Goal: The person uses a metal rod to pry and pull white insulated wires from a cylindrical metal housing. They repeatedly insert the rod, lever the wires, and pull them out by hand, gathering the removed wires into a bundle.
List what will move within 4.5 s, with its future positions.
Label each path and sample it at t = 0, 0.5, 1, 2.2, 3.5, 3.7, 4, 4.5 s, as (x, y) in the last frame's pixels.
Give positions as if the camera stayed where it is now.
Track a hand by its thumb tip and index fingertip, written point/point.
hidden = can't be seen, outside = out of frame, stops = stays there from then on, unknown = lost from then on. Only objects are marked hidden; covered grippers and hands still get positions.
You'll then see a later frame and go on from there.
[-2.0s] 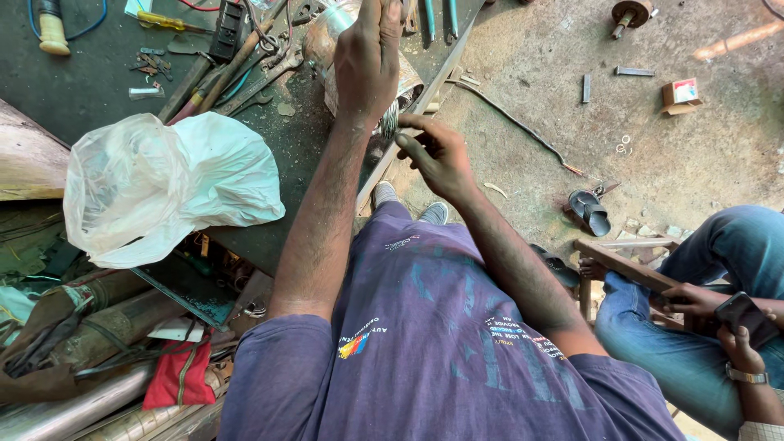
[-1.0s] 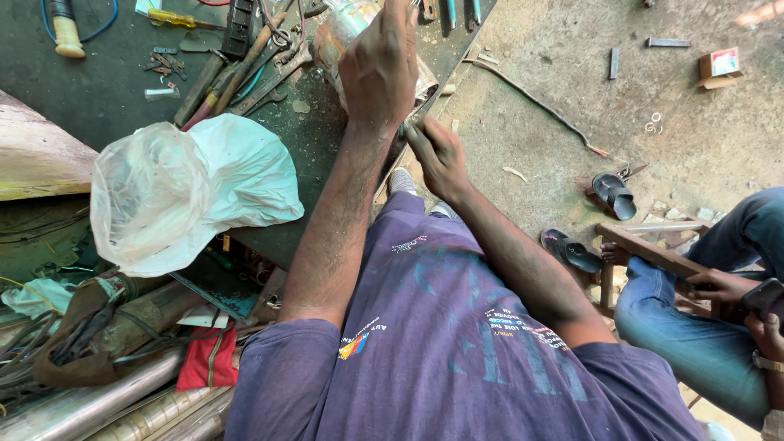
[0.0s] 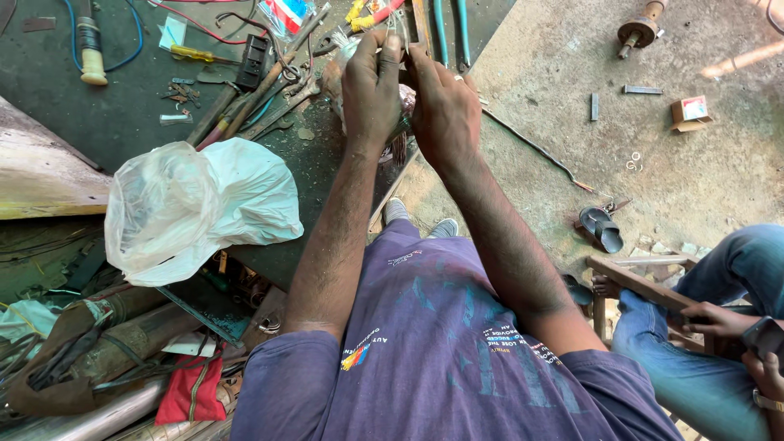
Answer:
bundle of white insulated wires: (402, 44) (385, 31) (396, 35) (403, 31) (404, 39) (399, 39) (392, 58) (363, 71)
rusty cylindrical metal housing: (370, 93) (370, 93) (370, 93) (370, 93) (370, 93) (370, 93) (370, 93) (354, 98)
left hand: (393, 41)/(401, 46) (379, 42)/(394, 45) (403, 57)/(392, 47) (404, 52)/(400, 49) (402, 58)/(394, 45) (394, 61)/(394, 55) (392, 79)/(386, 75) (364, 82)/(359, 77)
right hand: (411, 78)/(414, 48) (434, 99)/(431, 84) (410, 163)/(407, 154) (421, 143)/(415, 140) (404, 150)/(412, 141) (400, 156)/(407, 147) (408, 149)/(409, 148) (418, 146)/(418, 142)

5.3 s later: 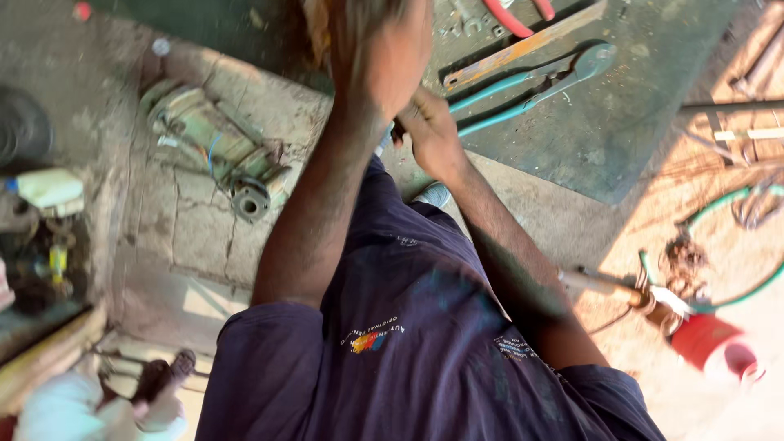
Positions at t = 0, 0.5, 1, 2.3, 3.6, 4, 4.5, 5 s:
rusty cylindrical metal housing: (349, 31) (336, 33) (325, 35) (314, 47) (327, 36) (333, 31) (312, 37) (312, 37)
right hand: (395, 95)/(384, 106) (505, 197)/(491, 213) (517, 35)/(513, 18) (377, 110)/(378, 103) (511, 177)/(509, 201) (611, 40)/(592, 26) (352, 14)/outside (359, 10)/outside

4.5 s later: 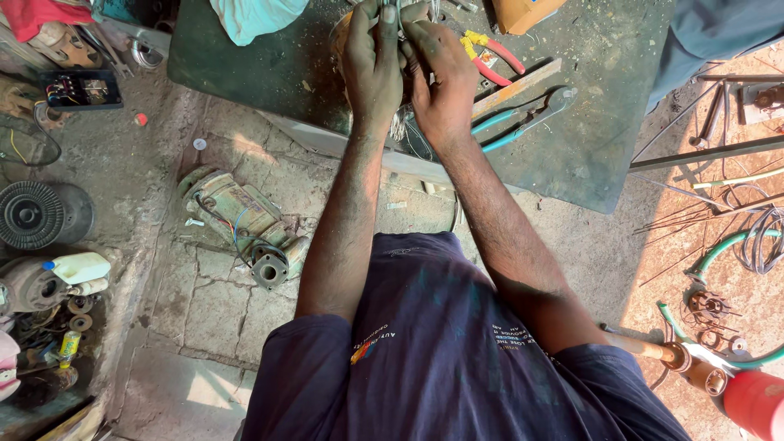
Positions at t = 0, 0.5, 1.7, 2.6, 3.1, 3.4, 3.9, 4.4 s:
bundle of white insulated wires: (394, 15) (397, 27) hidden hidden (391, 3) outside outside hidden
left hand: (387, 15)/(398, 3) (387, 22)/(406, 23) (392, 22)/(398, 38) (392, 17)/(400, 22) (397, 18)/(409, 16) (382, 17)/(401, 17) outside (395, 8)/outside
right hand: (409, 51)/(410, 27) (412, 50)/(403, 22) (408, 128)/(412, 118) (555, 185)/(540, 185) (454, 30)/(460, 2) (402, 35)/(405, 20) (430, 77)/(434, 74) (400, 121)/(401, 119)

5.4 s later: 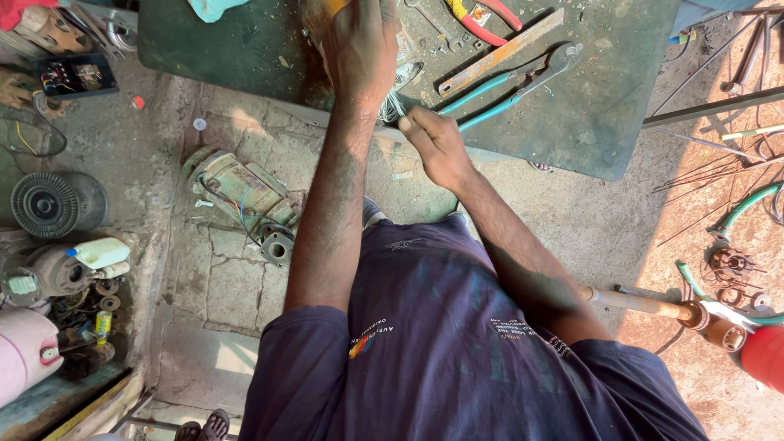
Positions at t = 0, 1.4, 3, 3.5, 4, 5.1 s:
left hand: outside outside/(362, 15) (374, 15)/(365, 2) unknown
right hand: (404, 121)/(417, 133) (399, 41)/(399, 27) (397, 143)/(415, 106) (367, 135)/(366, 123) (385, 125)/(391, 136) (514, 205)/(496, 209)

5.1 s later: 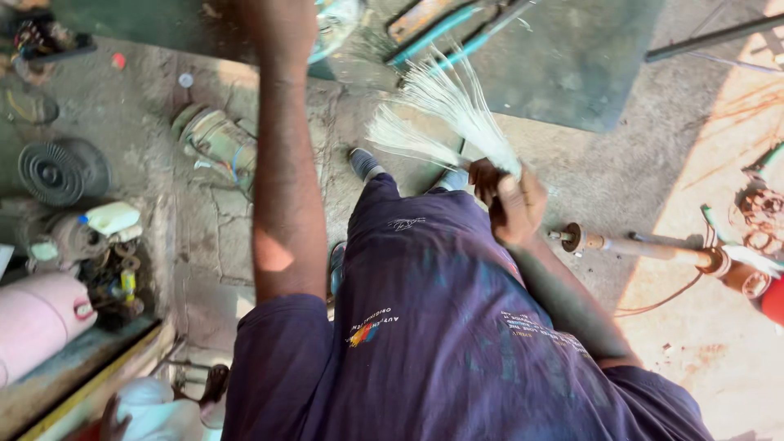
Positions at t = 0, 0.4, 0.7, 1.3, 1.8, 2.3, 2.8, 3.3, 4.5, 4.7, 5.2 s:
bundle of white insulated wires: hidden hidden outside outside outside (360, 22) (350, 90) (337, 79) (318, 111) (324, 118) (320, 128)
right hand: (510, 177)/(491, 179) (547, 109)/(561, 70) outside outside outside outside outside outside outside outside outside

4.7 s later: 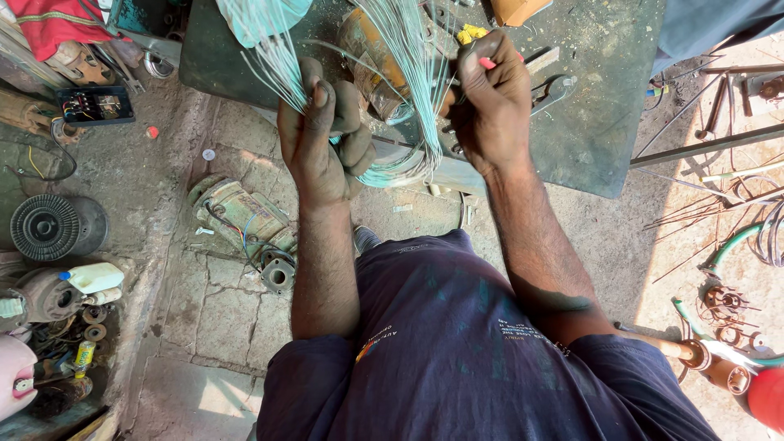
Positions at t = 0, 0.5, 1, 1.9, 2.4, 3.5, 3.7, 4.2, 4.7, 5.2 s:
bundle of white insulated wires: (392, 172) (391, 178) (359, 148) (346, 147) (340, 146) (384, 120) (375, 124) (353, 138) (408, 155) (400, 147)
left hand: (317, 94)/(329, 88) (319, 103)/(330, 100) (255, 86)/(269, 84) (257, 89)/(261, 89) (248, 92)/(250, 87) (422, 135)/(401, 125) (413, 123)/(398, 113) (355, 98)/(355, 115) (407, 119)/(398, 128) (430, 129)/(406, 132)
right hand: (471, 52)/(470, 62) (492, 46)/(456, 35) (412, 145)/(421, 138) (440, 104)/(435, 110) (455, 87)/(424, 78) (408, 114)/(397, 142) (424, 105)/(396, 147) (393, 184)/(386, 162) (448, 224)/(435, 195) (464, 234)/(440, 205)

